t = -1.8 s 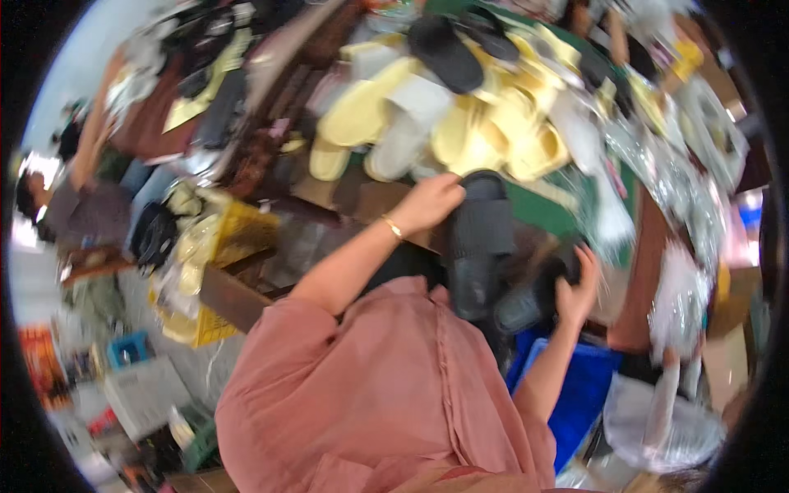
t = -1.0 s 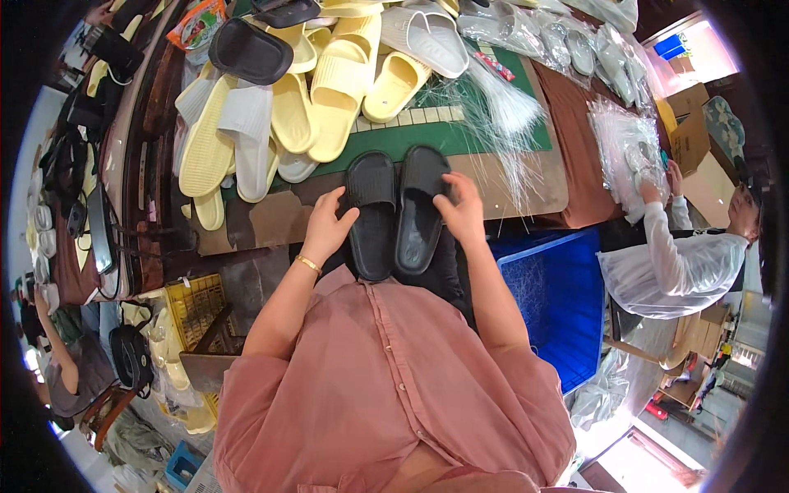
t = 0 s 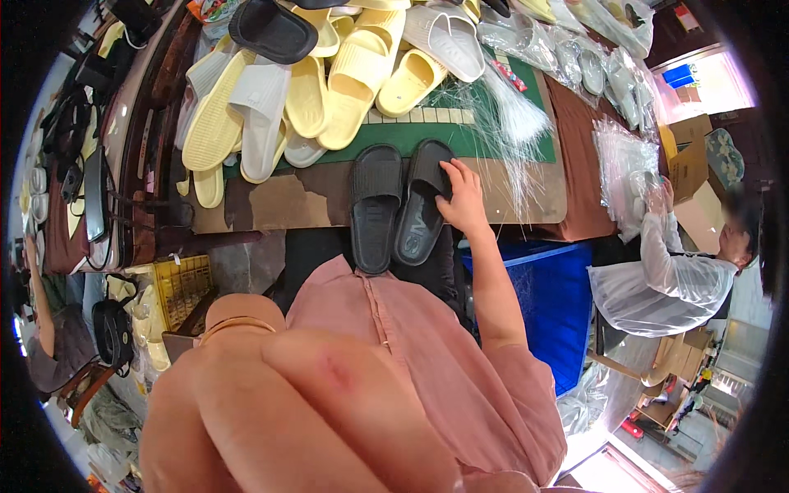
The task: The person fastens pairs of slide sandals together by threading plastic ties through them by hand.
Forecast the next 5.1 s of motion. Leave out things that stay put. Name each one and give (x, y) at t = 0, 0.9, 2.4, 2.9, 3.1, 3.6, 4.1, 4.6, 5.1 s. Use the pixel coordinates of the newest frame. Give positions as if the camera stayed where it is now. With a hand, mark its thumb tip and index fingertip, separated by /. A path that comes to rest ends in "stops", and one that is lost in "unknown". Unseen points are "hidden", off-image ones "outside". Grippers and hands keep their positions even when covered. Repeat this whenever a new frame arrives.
thin clear plastic tie: hidden hidden hidden (466, 207) (461, 212) (438, 244) (416, 284) (408, 241) (402, 241)
right hand: (435, 199)/(446, 164) (447, 143)/(439, 124) (493, 165)/(490, 162) (465, 217)/(464, 220) (461, 227)/(461, 229) (469, 240)/(469, 242) (446, 247)/(446, 251) (434, 226)/(444, 208) (417, 237)/(428, 208)

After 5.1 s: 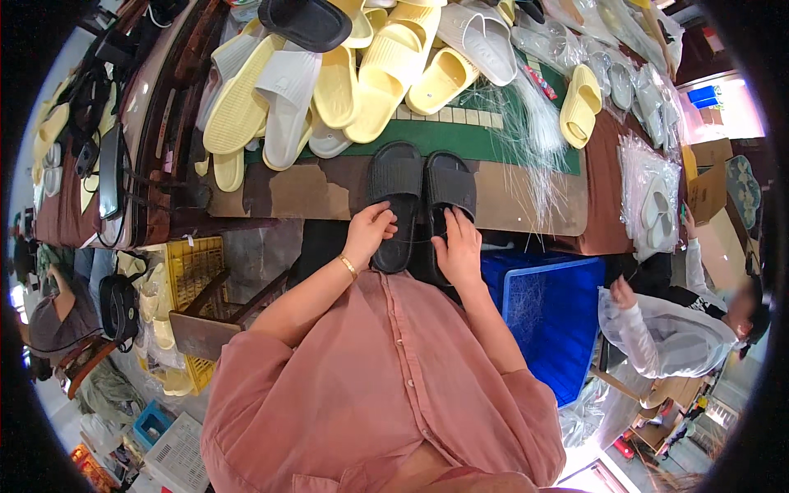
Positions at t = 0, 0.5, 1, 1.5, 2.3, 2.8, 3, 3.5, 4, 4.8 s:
thin clear plastic tie: (420, 240) (412, 240) (403, 235) (406, 216) (424, 215) (423, 215) (423, 205) stops
left hand: (389, 210)/(391, 204) (371, 214)/(374, 211) (381, 225)/(381, 219) (361, 176)/(361, 171) (376, 149)/(372, 150) (393, 145)/(391, 145) (409, 145)/(408, 142) (409, 149)/(409, 147) (412, 152)/(411, 149) (415, 157)/(414, 155)
right hand: (436, 238)/(450, 210) (449, 229)/(455, 209) (421, 237)/(423, 232) (429, 222)/(433, 222) (479, 176)/(480, 177) (469, 143)/(470, 145) (442, 140)/(445, 140) (425, 157)/(426, 155) unknown

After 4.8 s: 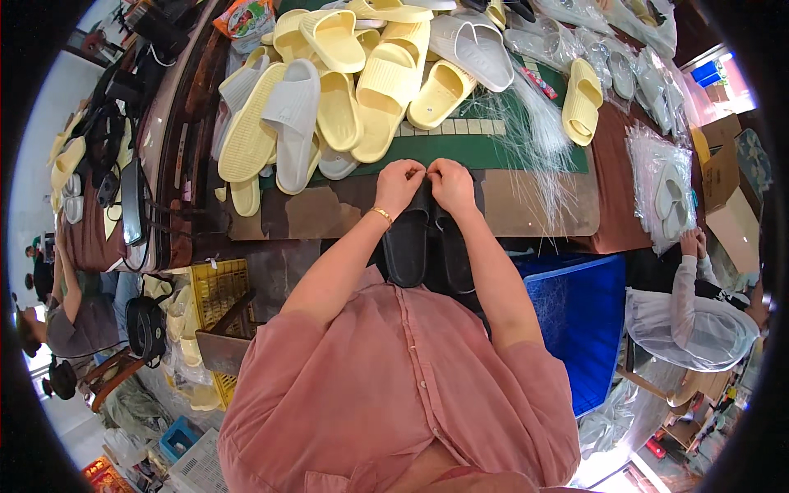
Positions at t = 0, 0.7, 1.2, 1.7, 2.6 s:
black slide sandal: (407, 229) (407, 229) (407, 229) (407, 229) (407, 208)
left hand: (422, 171)/(421, 169) (420, 171)/(419, 166) (422, 173)/(420, 169) (413, 173)/(410, 163) (444, 220)/(426, 222)
right hand: (432, 173)/(433, 171) (432, 174)/(434, 173) (432, 175)/(433, 174) (458, 155)/(455, 152) (501, 177)/(496, 172)

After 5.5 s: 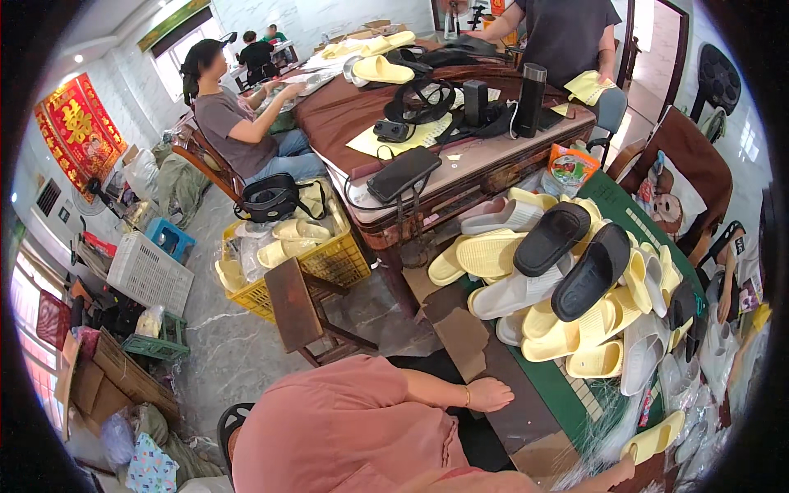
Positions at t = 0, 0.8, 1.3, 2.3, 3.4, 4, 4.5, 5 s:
yellow slide sandal: (645, 444) (616, 443) (507, 413) (487, 392) (492, 411) (501, 405) (513, 406) (513, 406)
yellow slide sandal: (664, 431) (653, 434) (553, 405) (520, 431) (531, 423) (525, 432) stops
left hand: (505, 402)/(503, 397) (511, 413)/(518, 398) (480, 418)/(492, 402) (477, 372)/(485, 363) (495, 405)/(514, 374) (507, 392)/(529, 389) (513, 469)/(538, 467) outside
right hand: (639, 436)/(639, 449) (592, 454)/(598, 446) (509, 448)/(513, 430) (526, 444)/(523, 440) (519, 433)/(551, 425) (525, 443)/(548, 430) (564, 441)/(572, 437) (564, 435)/(563, 439)

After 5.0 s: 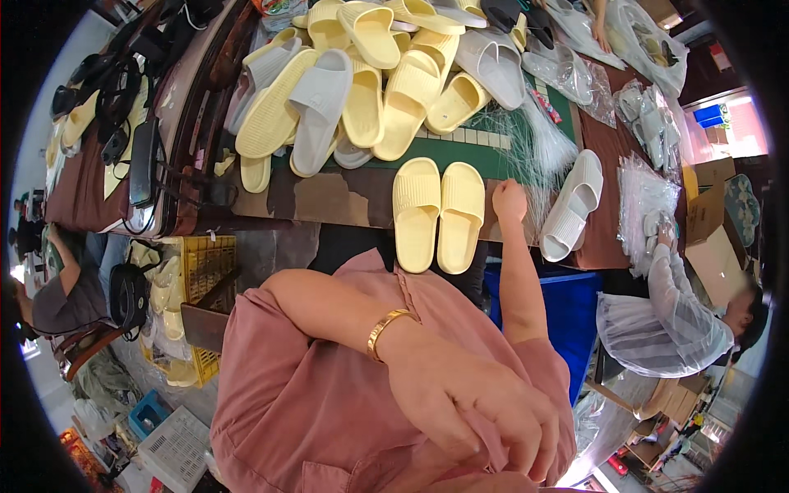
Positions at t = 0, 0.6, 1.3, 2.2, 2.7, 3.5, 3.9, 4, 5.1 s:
yellow slide sandal: (460, 217) (460, 217) (460, 217) (460, 217) (460, 217) (467, 213) (472, 230) stops
thin clear plastic tie: hidden (496, 220) (438, 231) (394, 255) (402, 255) (435, 216) (437, 213) (436, 212) (435, 179)
left hand: (468, 463)/(505, 482) (463, 470)/(498, 470) (436, 218)/(437, 224) (391, 249)/(388, 253) (395, 246)/(392, 253) (395, 178)/(387, 175) (400, 166)/(393, 168) (399, 166)/(394, 167) (428, 174)/(427, 172)
right hand: (501, 184)/(504, 187) (488, 211)/(489, 213) (445, 244)/(448, 242) (396, 270)/(397, 268) (414, 270)/(416, 267) (454, 224)/(456, 222) (484, 199)/(485, 196) (489, 180)/(492, 182) (449, 182)/(449, 179)

